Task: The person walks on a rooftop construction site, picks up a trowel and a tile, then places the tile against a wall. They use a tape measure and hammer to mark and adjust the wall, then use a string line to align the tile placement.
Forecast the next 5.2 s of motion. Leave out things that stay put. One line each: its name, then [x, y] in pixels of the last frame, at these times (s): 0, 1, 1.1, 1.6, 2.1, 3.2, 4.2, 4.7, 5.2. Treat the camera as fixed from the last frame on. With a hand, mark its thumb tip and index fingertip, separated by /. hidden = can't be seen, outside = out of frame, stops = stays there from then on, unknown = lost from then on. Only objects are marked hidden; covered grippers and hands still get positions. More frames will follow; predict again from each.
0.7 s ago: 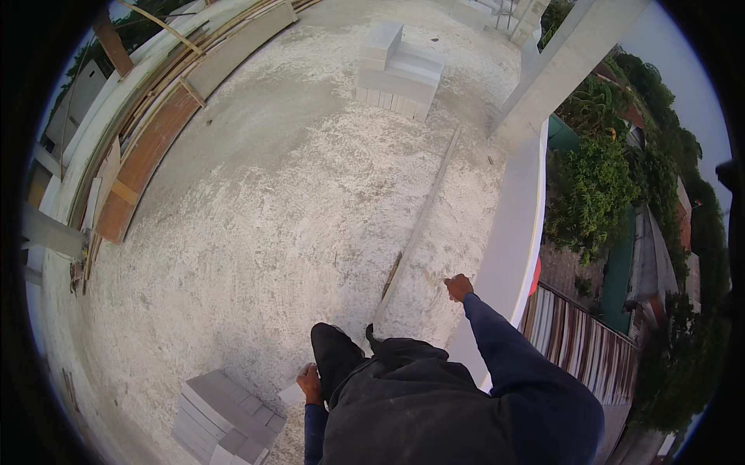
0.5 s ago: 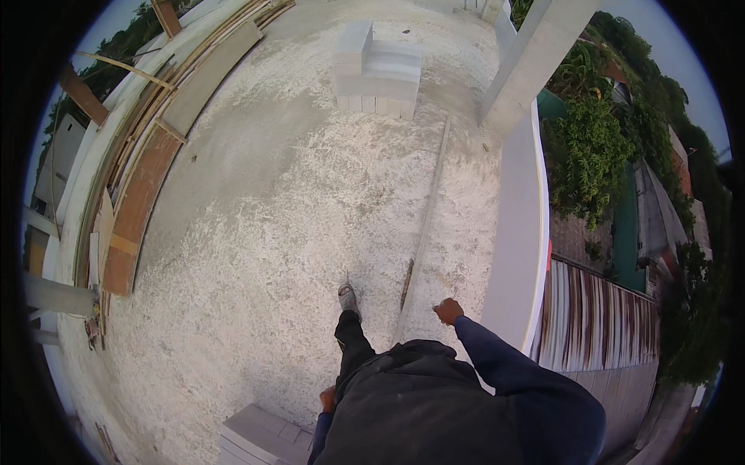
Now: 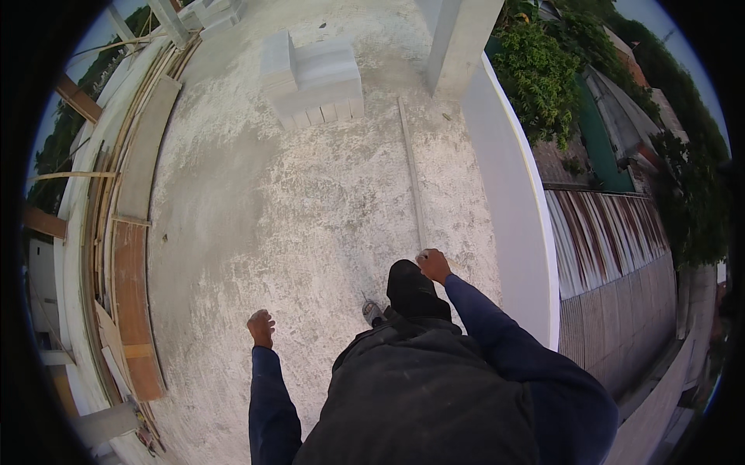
long gray straightedge bar: [419, 232] [419, 232] [419, 232] [419, 232] [408, 225] [418, 198] [431, 238] stops
thin string line: hidden hidden hidden hidden hidden [375, 177] [379, 173] [386, 137] [384, 142]
left hand: [267, 313]/[269, 310] [342, 128]/[341, 133] [356, 123]/[354, 128] [373, 111]/[370, 112] [397, 140]/[409, 141] [422, 141]/[425, 142] [385, 155]/[391, 163] [393, 120]/[388, 125] [415, 96]/[410, 100]
right hand: [418, 260]/[419, 264] [435, 118]/[436, 123] [434, 118]/[435, 123] [405, 208]/[409, 214] [413, 185]/[417, 182] [371, 179]/[375, 180] [340, 189]/[340, 192] [382, 142]/[381, 147] [356, 176]/[356, 182]

